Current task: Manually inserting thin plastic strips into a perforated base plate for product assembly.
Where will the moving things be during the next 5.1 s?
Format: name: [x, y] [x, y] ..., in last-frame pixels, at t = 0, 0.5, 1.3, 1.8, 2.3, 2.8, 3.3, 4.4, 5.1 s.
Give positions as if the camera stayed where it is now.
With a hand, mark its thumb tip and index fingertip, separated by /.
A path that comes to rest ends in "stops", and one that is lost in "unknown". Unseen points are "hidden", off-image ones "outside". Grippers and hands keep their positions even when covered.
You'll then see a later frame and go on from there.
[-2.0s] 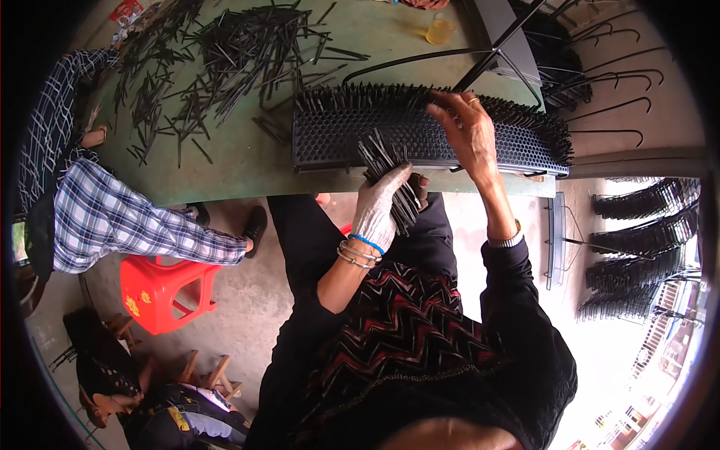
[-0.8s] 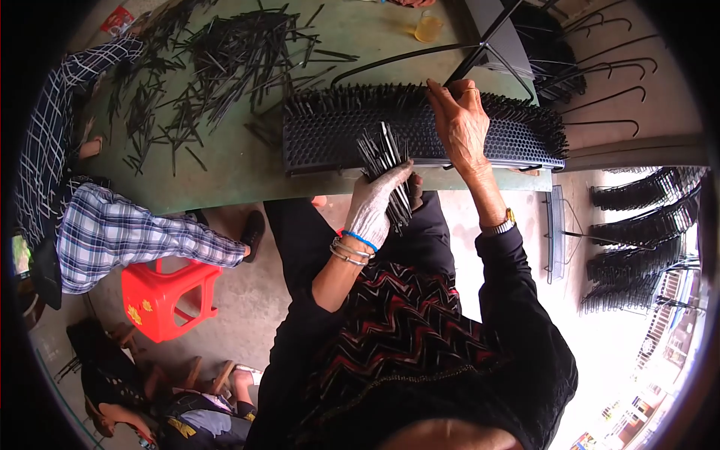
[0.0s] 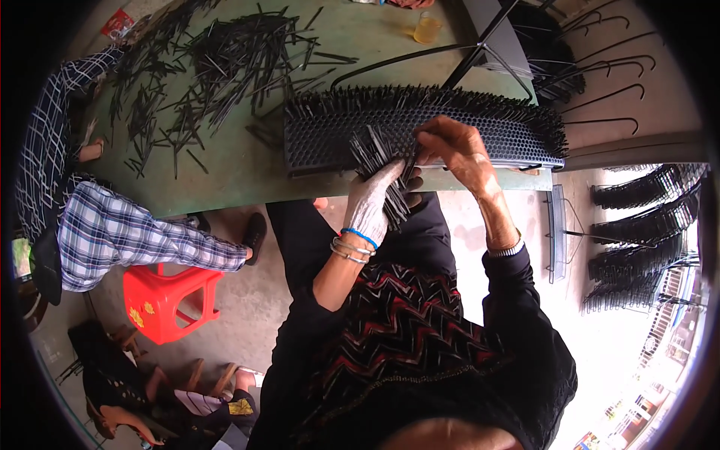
bundle of thin black plastic strips: [382, 173] [384, 178] [380, 178] [378, 181] [393, 179] [411, 181] [413, 181] [418, 168] [429, 190]
left hand: [399, 161]/[405, 163] [393, 165]/[400, 167] [393, 164]/[399, 162] [392, 166]/[398, 168] [407, 168]/[416, 174] [428, 173]/[434, 175] [423, 166]/[428, 169] [435, 159]/[439, 166] [446, 179]/[451, 182]
right hand: [425, 135]/[420, 133] [461, 87]/[459, 82] [439, 100]/[436, 89] [412, 154]/[413, 148] [485, 221]/[494, 222] [447, 154]/[444, 153] [467, 93]/[471, 88] [441, 134]/[440, 135] [500, 127]/[499, 123]

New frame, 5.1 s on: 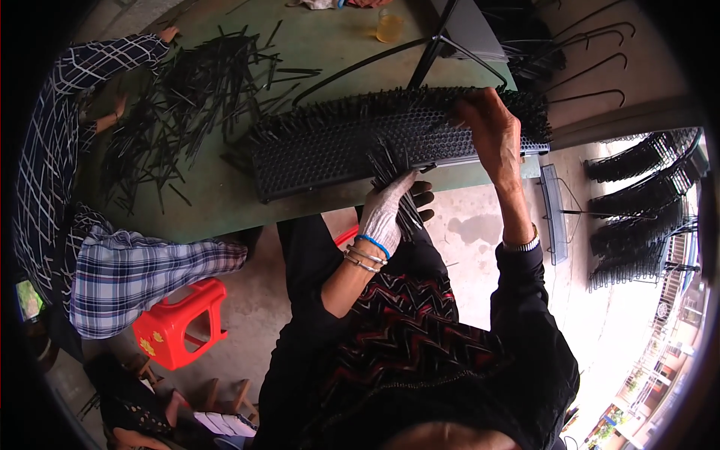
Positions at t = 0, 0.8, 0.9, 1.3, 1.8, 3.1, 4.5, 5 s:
bundle of thin black plastic strips: [396, 187] [412, 190] [412, 191] [412, 187] [405, 175] [405, 172] [394, 167] [400, 161]
left hand: [411, 173]/[417, 175] [426, 178]/[432, 183] [426, 178]/[432, 185] [426, 172]/[433, 182] [419, 163]/[428, 168] [419, 159]/[425, 165] [410, 151]/[416, 162] [413, 151]/[421, 159]
right hand: [454, 113]/[453, 109] [453, 95]/[452, 91] [451, 97]/[448, 92] [433, 104]/[430, 94] [424, 146]/[420, 138] [424, 126]/[423, 126] [438, 104]/[437, 102] [434, 87]/[436, 82]

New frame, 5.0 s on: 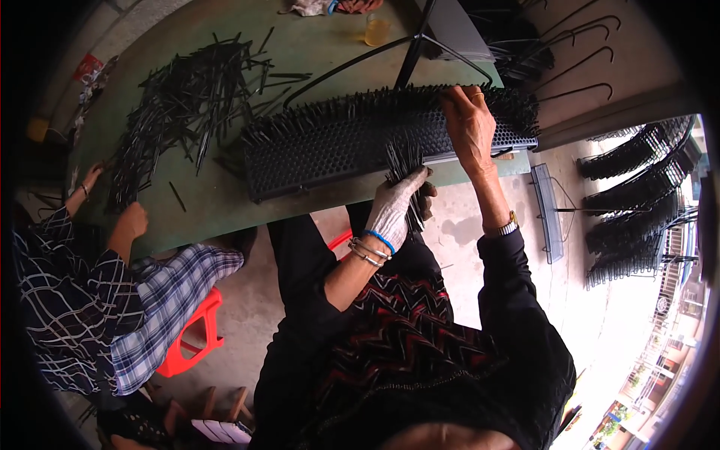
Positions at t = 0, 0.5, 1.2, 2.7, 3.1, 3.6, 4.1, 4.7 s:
bundle of thin black plastic strips: [407, 180] [408, 182] [403, 188] [405, 193] [403, 191] [395, 194] [404, 195] [398, 191]
left hand: [421, 171]/[428, 178] [423, 176]/[430, 182] [416, 172]/[424, 178] [415, 174]/[423, 177] [417, 175]/[423, 176] [407, 174]/[414, 176] [410, 175]/[416, 179] [407, 176]/[415, 184]
right hand: [444, 101]/[446, 95] [428, 134]/[426, 135] [432, 105]/[434, 98] [433, 111]/[442, 106] [422, 165]/[423, 165] [447, 129]/[446, 125] [450, 101]/[454, 99] [452, 101]/[456, 100]

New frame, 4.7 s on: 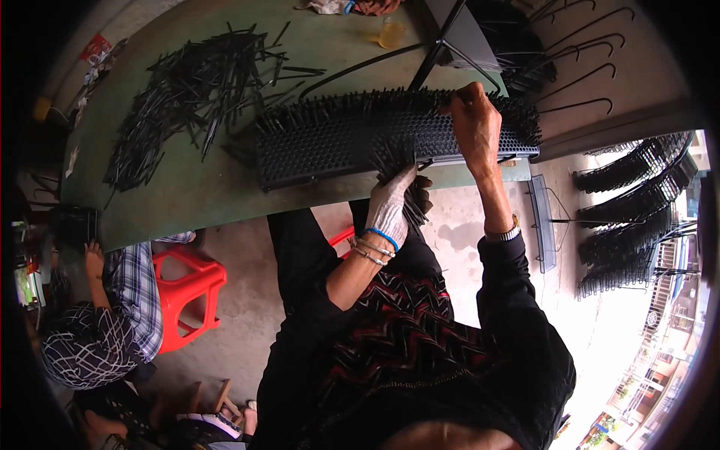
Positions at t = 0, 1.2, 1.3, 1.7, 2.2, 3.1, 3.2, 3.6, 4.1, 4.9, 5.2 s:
bundle of thin black plastic strips: [402, 180] [404, 187] [404, 185] [401, 184] [399, 185] [389, 192] [391, 195] [401, 215] [205, 181] [230, 181] [364, 215]
left hand: [412, 166]/[419, 173] [419, 171]/[423, 174] [419, 169]/[423, 172] [407, 165]/[415, 168] [400, 164]/[413, 168] [395, 167]/[402, 177] [397, 170]/[406, 178] [411, 187]/[422, 198] [206, 163]/[213, 164] [221, 156]/[233, 157] [380, 203]/[388, 204]
right hand: [456, 97]/[461, 96] [426, 150]/[424, 150] [427, 148]/[426, 149] [461, 111]/[460, 110] [451, 102]/[456, 101] [432, 105]/[437, 101] [431, 109]/[437, 100] [391, 149]/[376, 180] [376, 179]/[356, 186] [349, 186]/[334, 195] [384, 189]/[383, 187]

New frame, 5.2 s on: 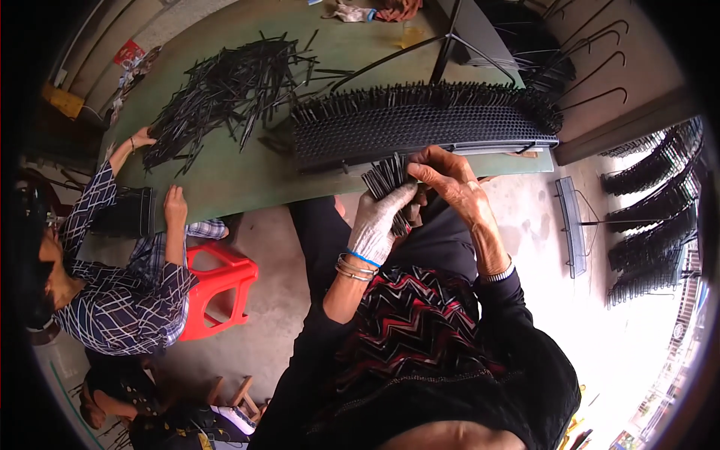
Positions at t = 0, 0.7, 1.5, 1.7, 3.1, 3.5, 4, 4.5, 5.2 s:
bundle of thin black plastic strips: [393, 191] [396, 184] [390, 184] [387, 182] [406, 180] stops
left hand: [407, 180]/[416, 182] [410, 172]/[419, 177] [408, 171]/[414, 171] [401, 169]/[407, 172] [421, 167]/[427, 171] [418, 166]/[424, 169] [419, 167]/[423, 169] [410, 164]/[418, 166] [412, 163]/[421, 169]
right hand: [411, 166]/[410, 168] [422, 155]/[424, 160] [430, 150]/[429, 151] [442, 144]/[441, 144] [423, 148]/[423, 149] [429, 150]/[419, 145] [433, 148]/[424, 145] [468, 97]/[465, 89] [441, 101]/[441, 86]

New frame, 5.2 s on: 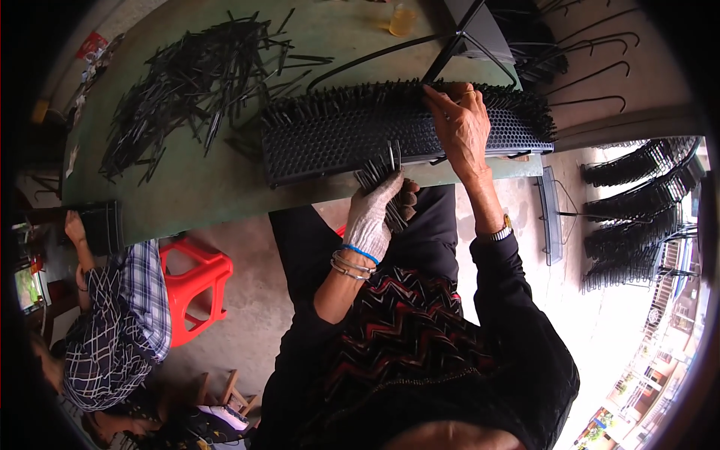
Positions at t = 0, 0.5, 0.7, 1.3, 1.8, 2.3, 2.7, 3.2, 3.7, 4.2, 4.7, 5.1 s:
bundle of thin black plastic strips: [385, 187] [389, 195] [384, 192] [382, 189] [376, 189] [377, 192] [380, 194] [385, 198] [381, 189] [378, 188] [380, 196] [368, 187]
left hand: [397, 172]/[406, 178] [405, 176]/[413, 177] [402, 173]/[409, 175] [388, 170]/[396, 170] [386, 174]/[392, 173] [388, 178]/[397, 177] [392, 177]/[400, 176] [402, 178]/[408, 177] [385, 168]/[397, 172] [385, 173]/[393, 176] [392, 179]/[399, 181] [375, 168]/[384, 171]
right hand: [433, 101]/[435, 84] [413, 157]/[410, 154] [414, 154]/[411, 154] [457, 98]/[455, 92] [451, 91]/[447, 83] [438, 94]/[433, 83] [427, 95]/[428, 84] [411, 155]/[407, 153] [444, 97]/[446, 90] [423, 98]/[421, 88] [400, 155]/[400, 151] [442, 109]/[442, 104]

